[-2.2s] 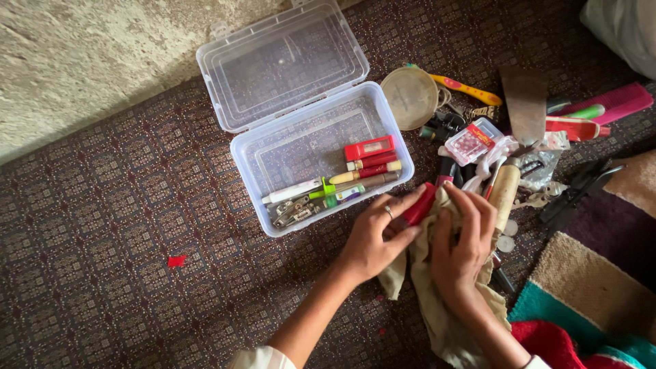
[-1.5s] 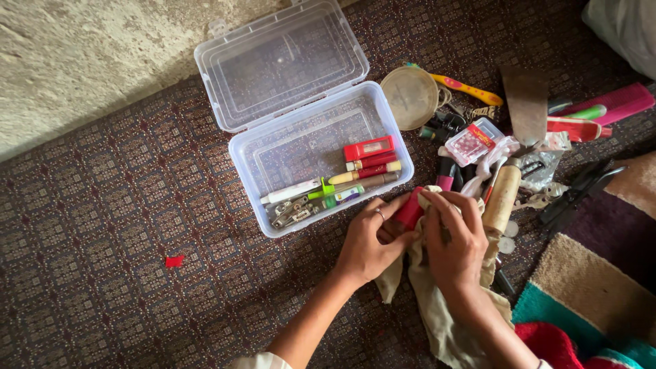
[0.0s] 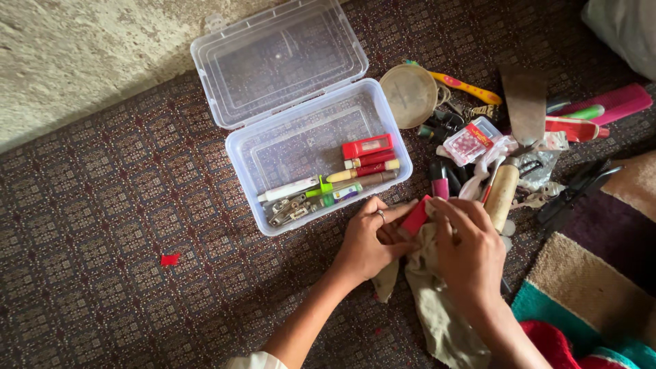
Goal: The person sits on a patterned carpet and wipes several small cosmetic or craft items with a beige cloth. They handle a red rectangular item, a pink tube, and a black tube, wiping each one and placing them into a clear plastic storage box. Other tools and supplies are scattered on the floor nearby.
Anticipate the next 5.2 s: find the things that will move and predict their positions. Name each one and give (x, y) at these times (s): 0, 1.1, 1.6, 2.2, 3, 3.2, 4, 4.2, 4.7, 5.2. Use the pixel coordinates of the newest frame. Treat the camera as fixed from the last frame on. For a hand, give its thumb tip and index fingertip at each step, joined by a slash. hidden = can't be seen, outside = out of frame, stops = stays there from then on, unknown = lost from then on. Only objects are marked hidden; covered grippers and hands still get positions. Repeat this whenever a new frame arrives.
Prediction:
red rectangular lipstick tube: (416, 216) (415, 225) (427, 211) (426, 212) (415, 225) (416, 221) (411, 212) (406, 222) (403, 233) (404, 230)
beige cloth: (433, 282) (433, 284) (434, 288) (431, 289) (434, 282) (428, 284) (434, 265) (437, 265) (427, 274) (437, 276)
left hand: (416, 248)/(417, 203) (411, 251)/(412, 211) (407, 250)/(413, 212) (410, 249)/(414, 214) (417, 253)/(413, 218) (418, 252)/(413, 216) (397, 228)/(409, 214) (390, 240)/(399, 218) (398, 252)/(405, 229) (396, 245)/(402, 228)
right hand: (439, 216)/(433, 199) (430, 229)/(426, 222) (419, 238)/(410, 227) (417, 241)/(412, 230) (440, 220)/(433, 210) (428, 228)/(419, 222) (470, 230)/(477, 219) (477, 225)/(484, 212) (423, 238)/(430, 219) (453, 232)/(459, 217)

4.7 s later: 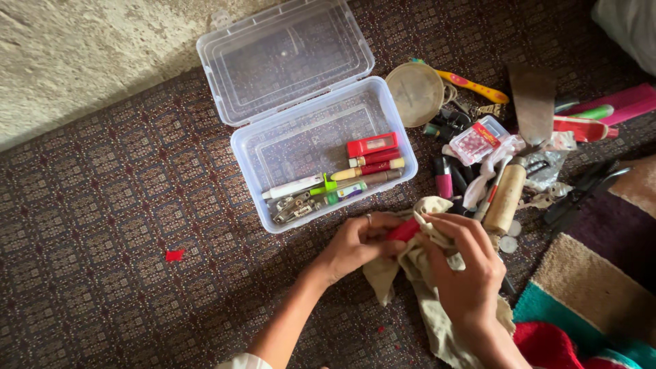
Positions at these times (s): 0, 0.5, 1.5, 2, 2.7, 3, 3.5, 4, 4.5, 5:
red rectangular lipstick tube: (405, 231) (405, 227) (406, 226) (400, 219) (395, 217) (395, 205) (390, 216) (388, 217) (390, 220) (394, 228)
beige cloth: (428, 272) (438, 274) (442, 271) (425, 269) (421, 268) (426, 268) (423, 270) (428, 270) (427, 274) (424, 274)
left hand: (399, 250)/(406, 226) (397, 243)/(404, 226) (395, 243)/(405, 226) (391, 235)/(400, 223) (388, 225)/(399, 227) (382, 221)/(395, 213) (389, 223)/(386, 189) (393, 225)/(388, 198) (393, 226)/(391, 200) (396, 229)/(400, 201)
right hand: (425, 236)/(432, 217) (455, 230)/(462, 215) (459, 229)/(462, 219) (420, 235)/(425, 204) (425, 228)/(425, 197) (405, 254)/(394, 227) (425, 242)/(428, 213) (407, 262)/(409, 245) (417, 259)/(422, 239) (420, 230)/(417, 214)

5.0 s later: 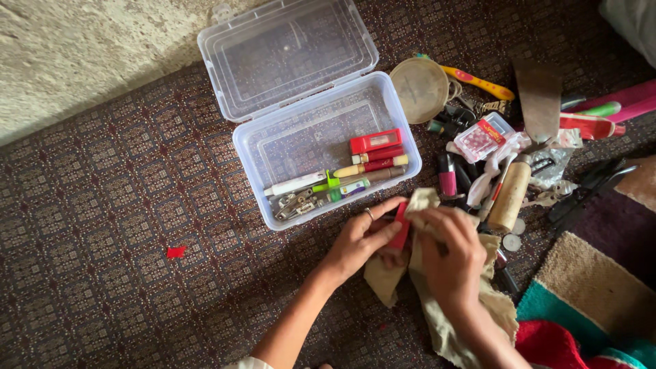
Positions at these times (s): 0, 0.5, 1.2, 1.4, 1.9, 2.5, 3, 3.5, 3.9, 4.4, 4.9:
red rectangular lipstick tube: (400, 225) (394, 208) (324, 154) (331, 123) (364, 119) (375, 122) (367, 120) stops
pink nail polish bottle with black cap: (447, 175) (447, 175) (447, 175) (447, 175) (447, 175) (447, 175) (447, 175) (453, 159) (459, 145) (390, 210) (390, 224)
left hand: (400, 226)/(404, 198) (399, 228)/(392, 205) (321, 153)/(301, 131) (327, 131)/(310, 119) (355, 131)/(352, 108) (355, 136)/(353, 111) (391, 153)/(397, 129) (429, 177)/(447, 162) (437, 160)/(442, 141) (389, 221)/(386, 208) (388, 234)/(390, 218)
right hand: (425, 228)/(422, 211) (427, 209)/(430, 198) (414, 195)/(420, 187) (415, 196)/(422, 188) (418, 195)/(423, 188) (418, 197)/(423, 189) (416, 205)/(422, 197) (432, 205)/(443, 195) (427, 206)/(428, 195) (424, 204)/(424, 192) (408, 230)/(407, 210)

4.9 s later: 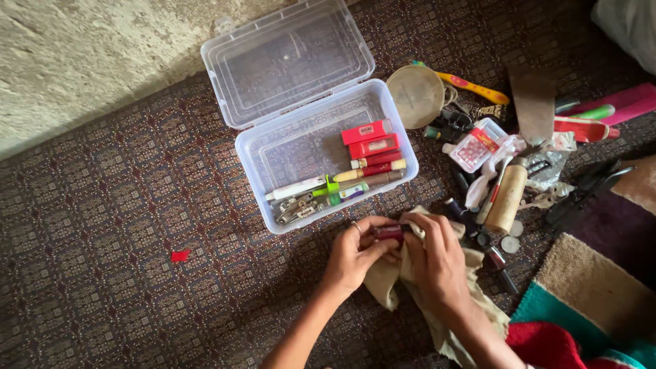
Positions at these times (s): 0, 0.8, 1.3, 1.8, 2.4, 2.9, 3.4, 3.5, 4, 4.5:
beige cloth: (418, 277) (419, 265) (416, 267) (422, 257) stops
pink nail polish bottle with black cap: (392, 233) (386, 227) (387, 214) hidden hidden (393, 216) (396, 215) (397, 215) (401, 215) (390, 225)
left hand: (390, 242)/(392, 226) (381, 236)/(384, 223) (388, 222)/(385, 208) (394, 228)/(389, 212) (391, 233)/(388, 216) (395, 229)/(394, 211) (389, 234)/(386, 211) (388, 233)/(386, 213) (394, 236)/(388, 216) (394, 237)/(387, 219)
right hand: (409, 239)/(409, 218) (419, 236)/(436, 214) (424, 224)/(435, 216) (410, 232)/(395, 205) (405, 239)/(391, 214) (424, 228)/(425, 197) (399, 244)/(386, 222) (400, 241)/(390, 216) (439, 227)/(437, 194) (408, 237)/(397, 214)

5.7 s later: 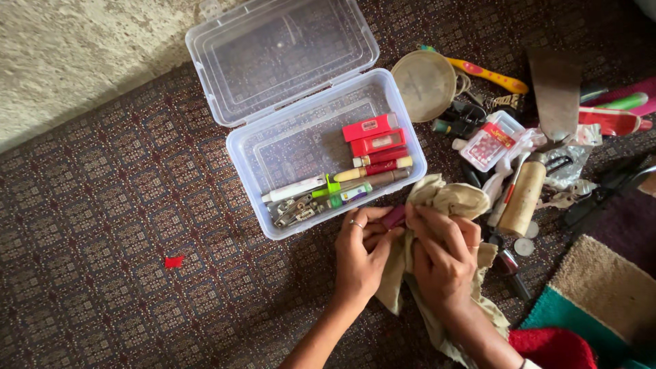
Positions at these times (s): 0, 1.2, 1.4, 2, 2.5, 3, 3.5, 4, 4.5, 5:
beige cloth: (428, 254) (428, 259) (429, 259) (430, 258) (429, 262) (425, 269) (423, 266) (421, 267) (423, 268) (426, 265)
left hand: (396, 231)/(389, 213) (401, 236)/(394, 217) (400, 236)/(393, 217) (401, 236)/(392, 218) stops
right hand: (419, 233)/(409, 210) (449, 237)/(459, 208) (431, 236)/(425, 207) (456, 240)/(455, 222) (427, 233)/(420, 207) (440, 259)/(427, 237) (424, 248)/(423, 221) (418, 247)/(416, 221) (422, 244)/(415, 221) (453, 254)/(449, 234)

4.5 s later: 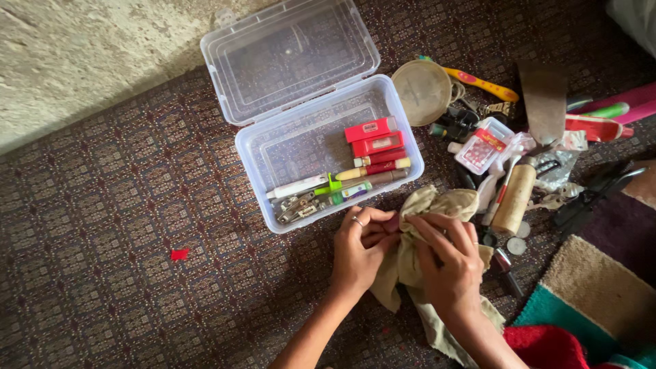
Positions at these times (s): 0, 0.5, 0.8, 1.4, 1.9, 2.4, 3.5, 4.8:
pink nail polish bottle with black cap: (393, 222) (405, 215) (391, 221) (391, 223) (396, 223) hidden hidden (389, 227)
left hand: (398, 233)/(392, 220) (398, 233)/(392, 218) (394, 235)/(389, 218) (386, 238)/(389, 218) (391, 239)/(388, 222) (388, 237)/(388, 223) (384, 236)/(387, 222) (395, 236)/(389, 223)
right hand: (420, 236)/(413, 213) (449, 246)/(446, 227) (411, 242)/(406, 207) (406, 242)/(406, 215) (426, 234)/(430, 211) (404, 254)/(392, 234) (398, 250)/(385, 228) (411, 239)/(407, 221)

